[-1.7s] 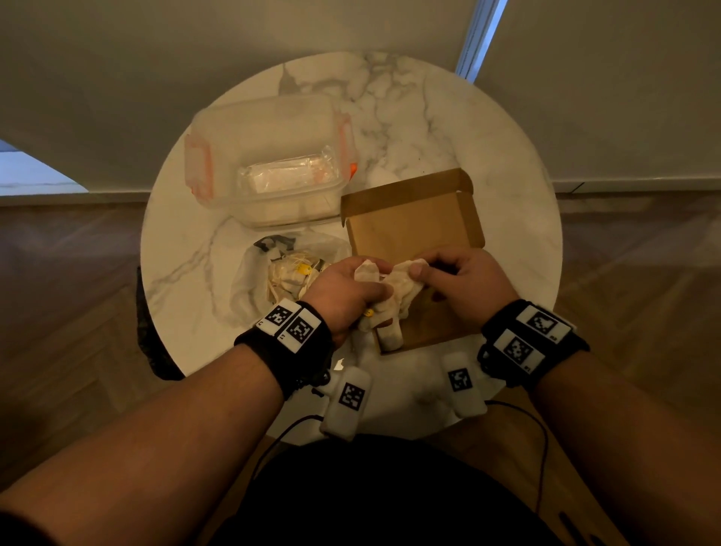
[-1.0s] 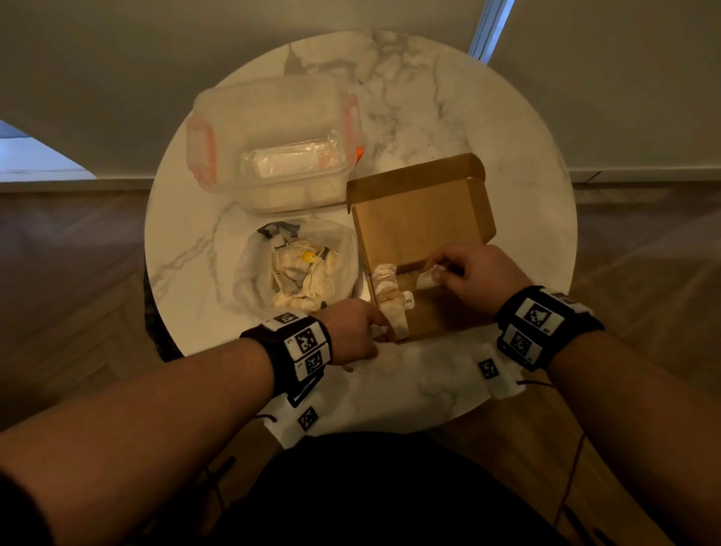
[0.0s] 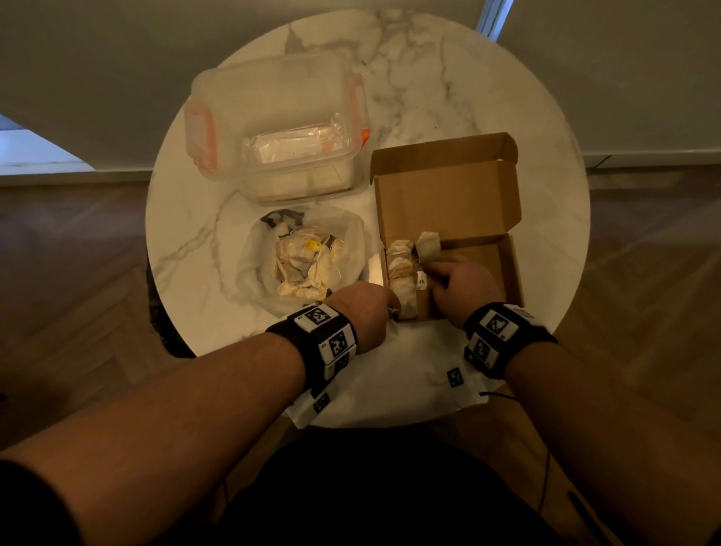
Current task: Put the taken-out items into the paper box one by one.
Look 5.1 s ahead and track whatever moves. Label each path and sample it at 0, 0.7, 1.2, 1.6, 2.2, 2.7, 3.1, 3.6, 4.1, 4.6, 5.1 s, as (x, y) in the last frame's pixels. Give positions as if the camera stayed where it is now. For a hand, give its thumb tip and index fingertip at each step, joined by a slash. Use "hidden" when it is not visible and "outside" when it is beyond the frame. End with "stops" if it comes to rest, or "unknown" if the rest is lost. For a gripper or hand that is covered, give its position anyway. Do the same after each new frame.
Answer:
bunch of white tea bags: (393, 310) (393, 308) (391, 310) (390, 298) (386, 281) (386, 305) (388, 304) (389, 305) (391, 303) (391, 257) (395, 303)
white tea bag: hidden hidden hidden hidden (440, 235) (423, 266) (424, 249) stops
white tea bag: hidden hidden hidden hidden hidden hidden hidden hidden hidden (423, 242) (429, 271)
left hand: (375, 318)/(398, 306) (378, 316)/(398, 304) (379, 319)/(399, 306) (384, 302)/(399, 282) (388, 282)/(399, 259) (377, 319)/(391, 313) (378, 320)/(395, 310) (378, 318)/(395, 308) (386, 311)/(400, 302) (415, 263)/(409, 246) (392, 319)/(398, 304)
right hand: (431, 280)/(420, 264) (430, 271)/(415, 256) (432, 271)/(415, 255) (435, 248)/(426, 251) (454, 230)/(451, 224) (428, 255)/(425, 254) (429, 244)/(435, 242) (428, 270)/(423, 257) (441, 267)/(433, 258) (436, 238)/(435, 236) (439, 261)/(436, 263)

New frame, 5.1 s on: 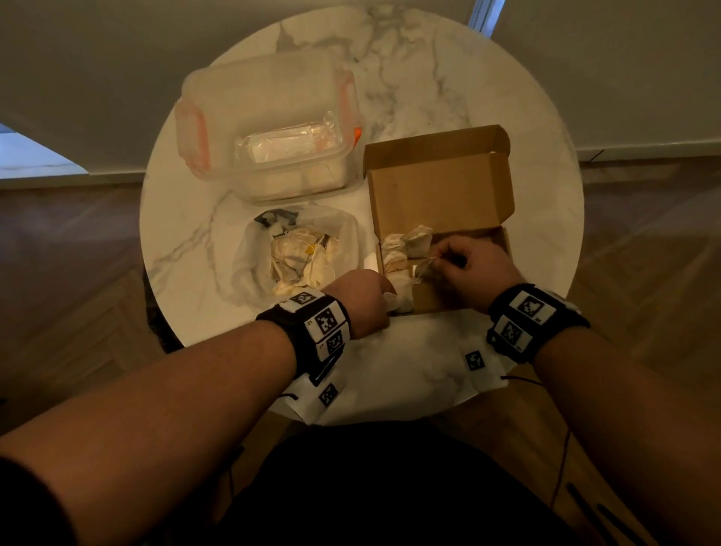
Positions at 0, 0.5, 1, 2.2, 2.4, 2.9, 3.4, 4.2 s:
bunch of white tea bags: (391, 301) (385, 300) (374, 291) (388, 300) (387, 301) (387, 299) (388, 297) (389, 255)
white tea bag: (424, 268) (421, 250) (425, 256) hidden hidden hidden hidden hidden
white tea bag with yellow tag: hidden hidden (393, 313) (423, 252) (423, 252) (424, 252) (421, 248) hidden
left hand: (388, 316)/(394, 302) (394, 312)/(390, 313) (378, 322)/(389, 296) (376, 317)/(393, 300) (374, 317)/(392, 299) (376, 314)/(392, 298) (376, 315)/(393, 299) (393, 251)/(404, 252)
right hand: (433, 258)/(431, 260) (432, 241)/(436, 237) (405, 313)/(418, 310) (429, 258)/(435, 257) (430, 254)/(432, 253) (436, 266)/(442, 263) (423, 258)/(432, 262) (448, 247)/(449, 241)

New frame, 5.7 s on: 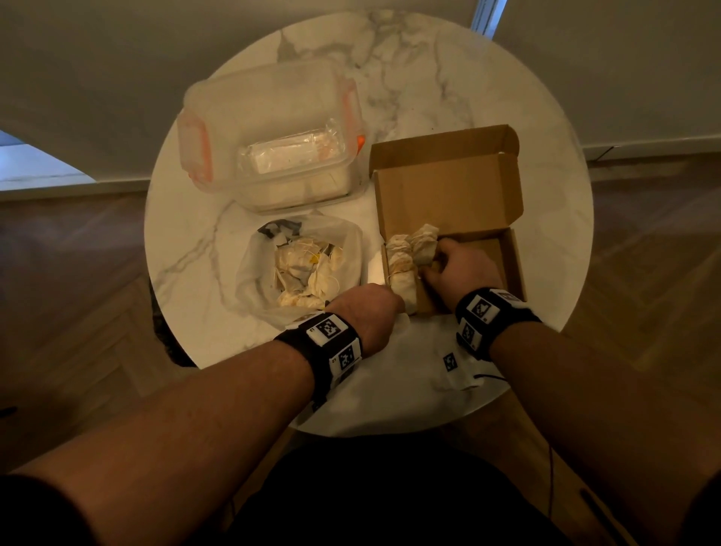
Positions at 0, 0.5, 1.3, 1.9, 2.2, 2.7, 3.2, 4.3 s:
left hand: (383, 316)/(402, 302) (390, 302)/(400, 294) (393, 314)/(403, 309) (389, 316)/(406, 306) (390, 313)/(399, 299) (398, 309)/(412, 299) (272, 277)/(285, 256) (246, 273)/(268, 240)
right hand: (420, 263)/(428, 252) (462, 250)/(448, 241) (437, 262)/(435, 263) (428, 280)/(443, 253) (424, 265)/(433, 256) (447, 260)/(440, 240) (309, 282)/(299, 277) (286, 276)/(292, 249)

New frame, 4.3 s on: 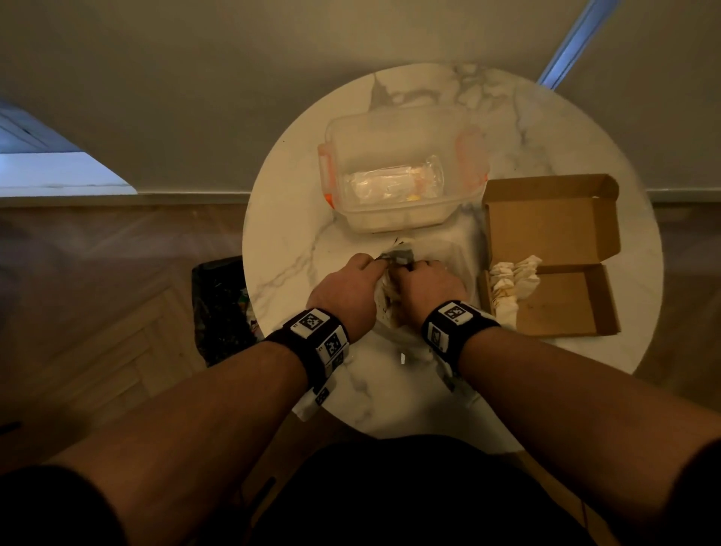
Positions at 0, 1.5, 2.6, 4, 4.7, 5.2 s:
clear plastic bag of tea bags: (397, 287) (445, 283) stops
handful of white tea bags: hidden (661, 140) (584, 249) (599, 256) (508, 255) (544, 258)
left hand: (371, 292)/(387, 262) (552, 302)/(573, 268) (594, 254)/(598, 231) (622, 263)/(608, 242) (520, 258)/(510, 239) (571, 270)/(549, 259)
right hand: (395, 295)/(397, 270) (684, 151)/(645, 117) (635, 276)/(629, 243) (655, 234)/(655, 227) (638, 280)/(631, 258) (579, 281)/(577, 254)

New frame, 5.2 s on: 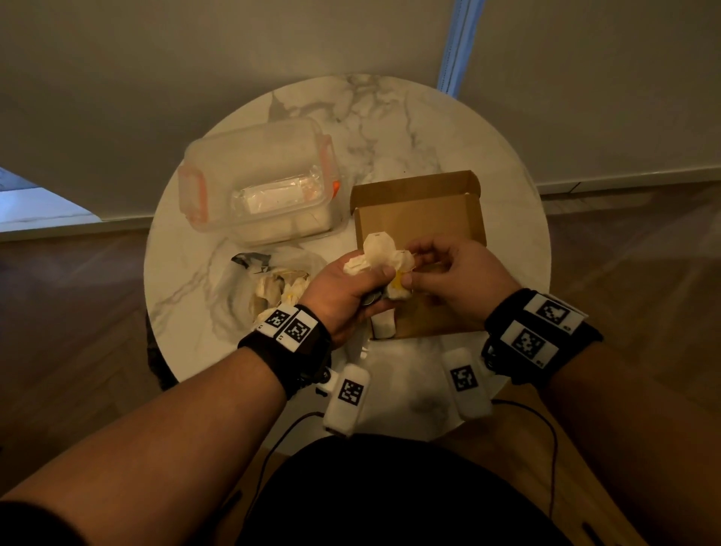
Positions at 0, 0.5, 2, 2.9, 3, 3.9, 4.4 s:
handful of white tea bags: (376, 259) (382, 329) (387, 342) stops
white tea bag with yellow tag: (400, 274) (410, 301) (410, 283) stops
left hand: (392, 269)/(391, 259) (380, 343)/(385, 330) (386, 350)/(391, 334) stops
right hand: (402, 279)/(403, 252) (415, 304)/(422, 300) (414, 311)/(404, 296) (416, 284)/(409, 274) (413, 282)/(407, 272) (405, 283)/(417, 280) (414, 278)/(418, 276)

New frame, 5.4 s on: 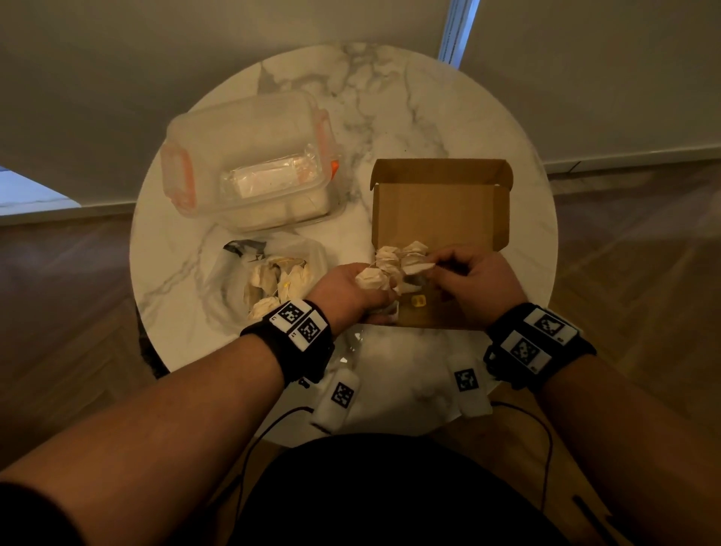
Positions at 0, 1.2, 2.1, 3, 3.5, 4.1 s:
handful of white tea bags: (374, 280) (344, 274) (387, 279) (380, 328) (377, 323) (362, 299)
white tea bag: (418, 268) (467, 238) (415, 282) (410, 284) stops
left hand: (393, 302)/(390, 289) (368, 287)/(368, 280) (412, 293)/(403, 287) (382, 336)/(386, 324) (380, 333)/(381, 320) (380, 308)/(376, 303)
right hand: (427, 267)/(425, 261) (477, 235)/(463, 230) (415, 290)/(413, 283) (410, 290)/(410, 269) (402, 286)/(406, 270) (410, 279)/(422, 255)

